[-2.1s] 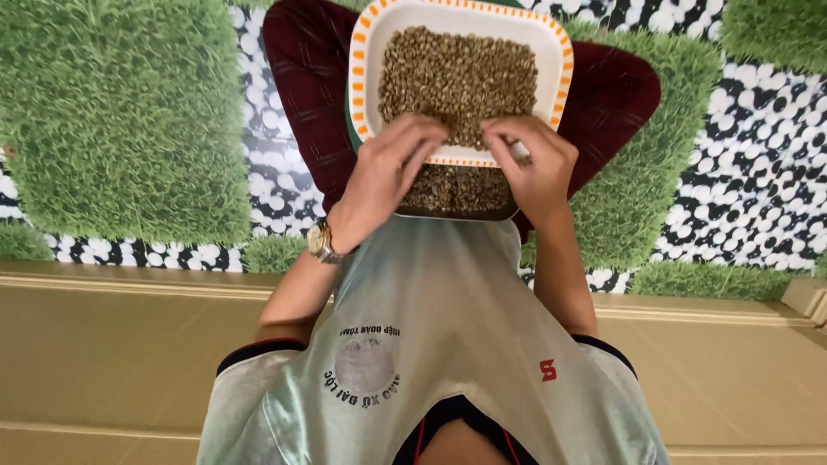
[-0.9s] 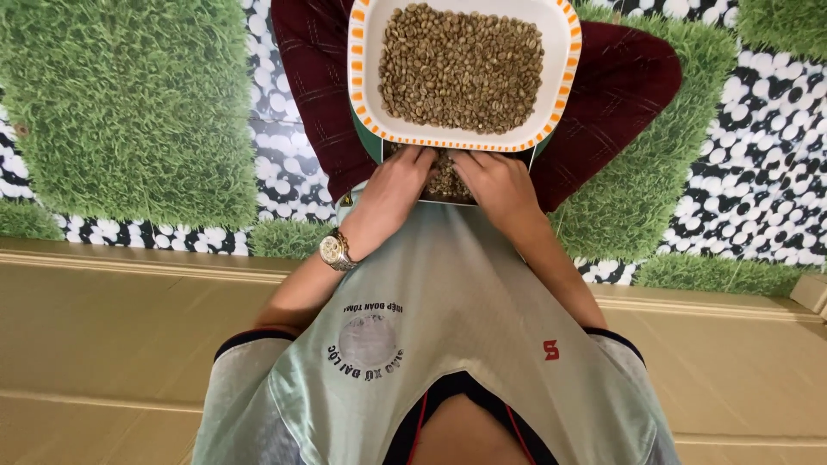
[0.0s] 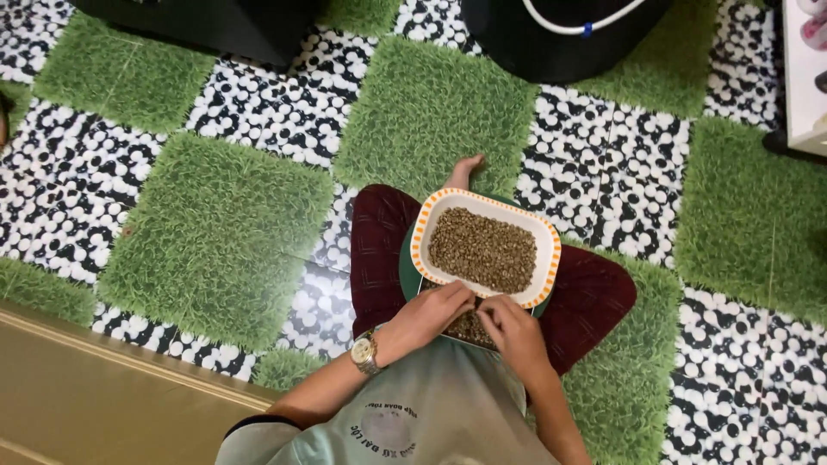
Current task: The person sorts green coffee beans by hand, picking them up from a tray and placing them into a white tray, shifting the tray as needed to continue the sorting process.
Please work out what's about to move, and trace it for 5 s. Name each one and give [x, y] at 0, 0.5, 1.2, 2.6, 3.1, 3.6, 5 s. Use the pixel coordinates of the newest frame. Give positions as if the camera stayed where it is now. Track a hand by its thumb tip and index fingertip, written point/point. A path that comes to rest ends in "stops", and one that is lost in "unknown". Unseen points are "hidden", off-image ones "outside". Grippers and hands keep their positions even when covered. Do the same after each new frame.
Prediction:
left hand: [473, 302]/[462, 306] [467, 301]/[460, 303] [448, 311]/[450, 307] [464, 275]/[467, 268] [458, 319]/[450, 312] [447, 308]/[448, 302] [446, 311]/[447, 306]
right hand: [482, 313]/[482, 308] [484, 313]/[482, 304] [467, 318]/[469, 310] [469, 321]/[469, 308] [465, 320]/[465, 306] [464, 319]/[467, 311] [480, 329]/[479, 318]

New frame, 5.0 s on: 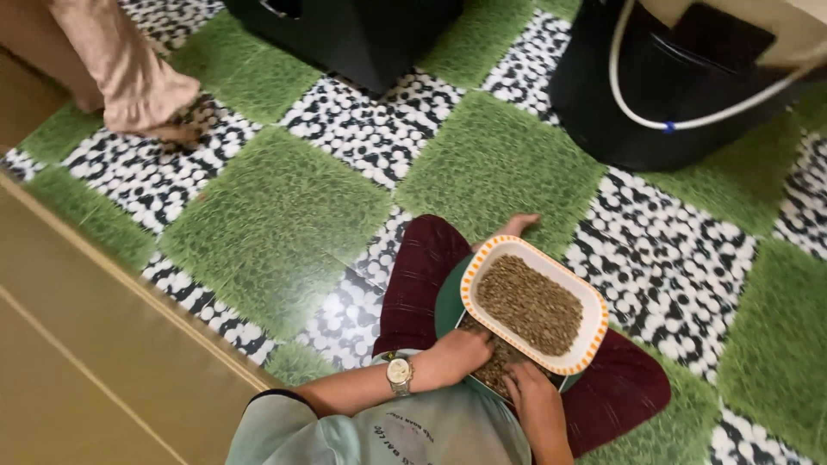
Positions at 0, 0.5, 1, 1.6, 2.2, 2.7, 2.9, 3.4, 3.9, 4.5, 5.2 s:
white tray with orange-striped rim: [534, 305] [534, 305] [534, 305] [534, 305] [528, 302] [559, 306] [563, 320] [551, 319] [542, 324] [546, 311] [546, 311]
rectangular metal tray of coffee beans: [507, 368] [507, 368] [507, 368] [507, 368] [502, 371] [522, 392] [526, 418] [515, 399] [505, 399] [512, 385] [512, 385]
round green stool: [512, 323] [512, 323] [512, 323] [512, 323] [510, 315] [537, 322] [545, 334] [527, 340] [525, 337] stops
left hand: [478, 354]/[480, 349] [484, 360]/[492, 353] [500, 373]/[499, 368] [515, 328]/[520, 326] [458, 279]/[458, 252] [470, 287]/[475, 248] [470, 297]/[476, 254] [461, 309]/[470, 269] [463, 303]/[471, 267] [512, 380]/[513, 369] [499, 386]/[508, 373]
right hand: [506, 382]/[508, 370] [511, 383]/[511, 372] [513, 384]/[512, 376] [541, 355]/[550, 341] [593, 360]/[594, 343] [604, 423]/[607, 407] [609, 420]/[612, 404] [614, 387]/[618, 371] [601, 382]/[614, 370] [607, 394]/[619, 377] [509, 393]/[515, 388]

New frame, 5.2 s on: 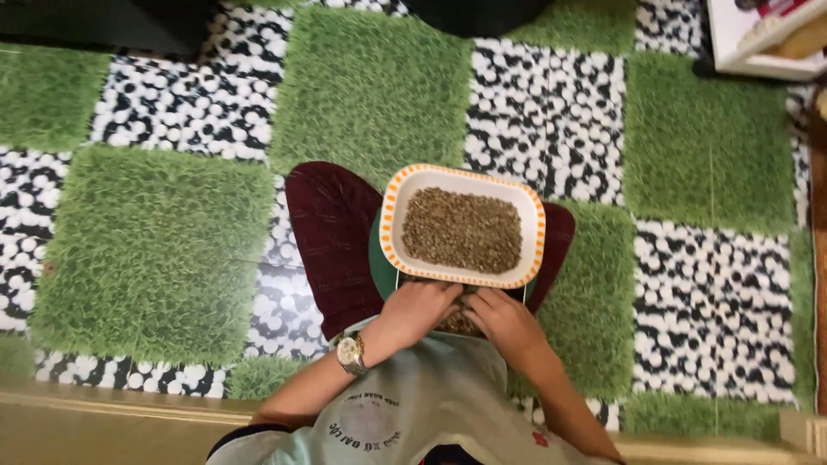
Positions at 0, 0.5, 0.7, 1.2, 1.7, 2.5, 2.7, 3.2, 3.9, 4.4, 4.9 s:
left hand: [454, 307]/[458, 292] [456, 300]/[453, 299] [461, 302]/[453, 304] [458, 295]/[450, 299] [457, 299]/[454, 302] [471, 278]/[456, 276] [461, 269]/[449, 273] [466, 263]/[451, 269] [363, 235]/[354, 213] [384, 249]/[383, 223] [385, 251]/[375, 227]
right hand: [465, 311]/[468, 304] [479, 304]/[477, 296] [493, 279]/[497, 267] [482, 304]/[487, 297] [474, 299]/[478, 298] [474, 296]/[476, 294] [492, 278]/[491, 274] [558, 245]/[554, 228] [556, 237]/[542, 238] [564, 238]/[549, 237] [547, 236]/[546, 216]

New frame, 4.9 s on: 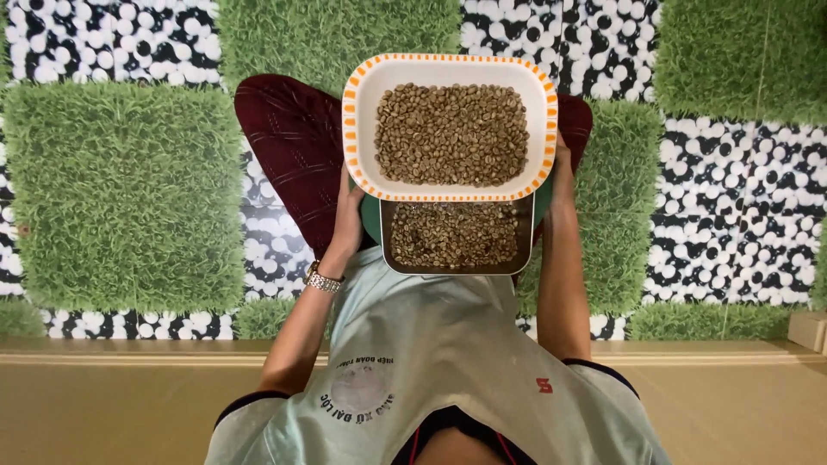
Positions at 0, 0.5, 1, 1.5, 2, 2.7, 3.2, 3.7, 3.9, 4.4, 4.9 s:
left hand: [364, 181]/[350, 152] [373, 221]/[373, 219] [474, 253]/[466, 239] [471, 249]/[462, 230] [455, 241]/[444, 226] [447, 231]/[450, 223] [454, 237]/[455, 232] [453, 244]/[448, 240] [454, 246]/[447, 243] [462, 253]/[449, 249] [456, 257]/[442, 242]
right hand: [553, 144]/[552, 119] [556, 146]/[552, 119] [543, 153]/[550, 118] [545, 131]/[554, 96] [473, 249]/[474, 227] [466, 240]/[468, 232] [468, 236]/[466, 229] [457, 238]/[466, 237] [456, 239]/[467, 241] [477, 191]/[486, 197] [456, 240]/[464, 237]

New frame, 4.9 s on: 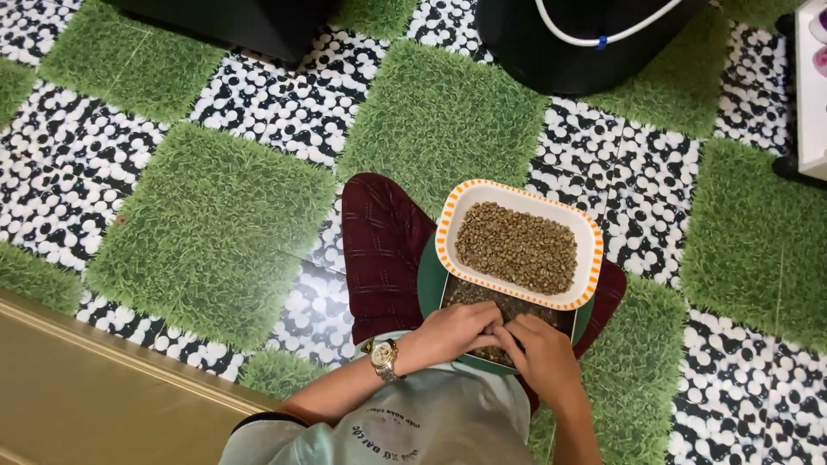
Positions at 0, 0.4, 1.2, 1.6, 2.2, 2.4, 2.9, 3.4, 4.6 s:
left hand: [500, 345]/[491, 329] [496, 353]/[495, 329] [493, 337]/[493, 330] [492, 334]/[497, 326] [498, 326]/[513, 320] [498, 329]/[510, 323] stops
right hand: [500, 334]/[506, 334] [519, 334]/[523, 326] [538, 354]/[538, 330] [525, 345]/[526, 335] [516, 328]/[520, 327] [517, 331]/[520, 323] [534, 301]/[535, 292] [538, 277]/[542, 273] [509, 327]/[513, 320]

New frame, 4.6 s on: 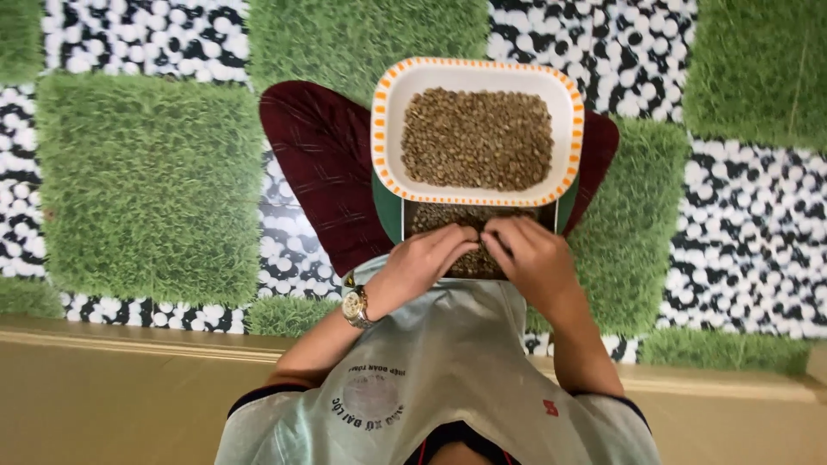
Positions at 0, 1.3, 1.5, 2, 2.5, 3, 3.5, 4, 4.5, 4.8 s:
left hand: [469, 243]/[477, 234] [458, 246]/[449, 230] [456, 246]/[451, 228] [458, 241]/[454, 231] stops
right hand: [485, 232]/[487, 223] [470, 252]/[480, 216] [469, 252]/[480, 211] [474, 244]/[481, 230] [478, 242]/[482, 231] [480, 241]/[479, 230] [479, 233]/[481, 233] [483, 232]/[481, 229] [496, 196]/[502, 186] [472, 244]/[475, 234]

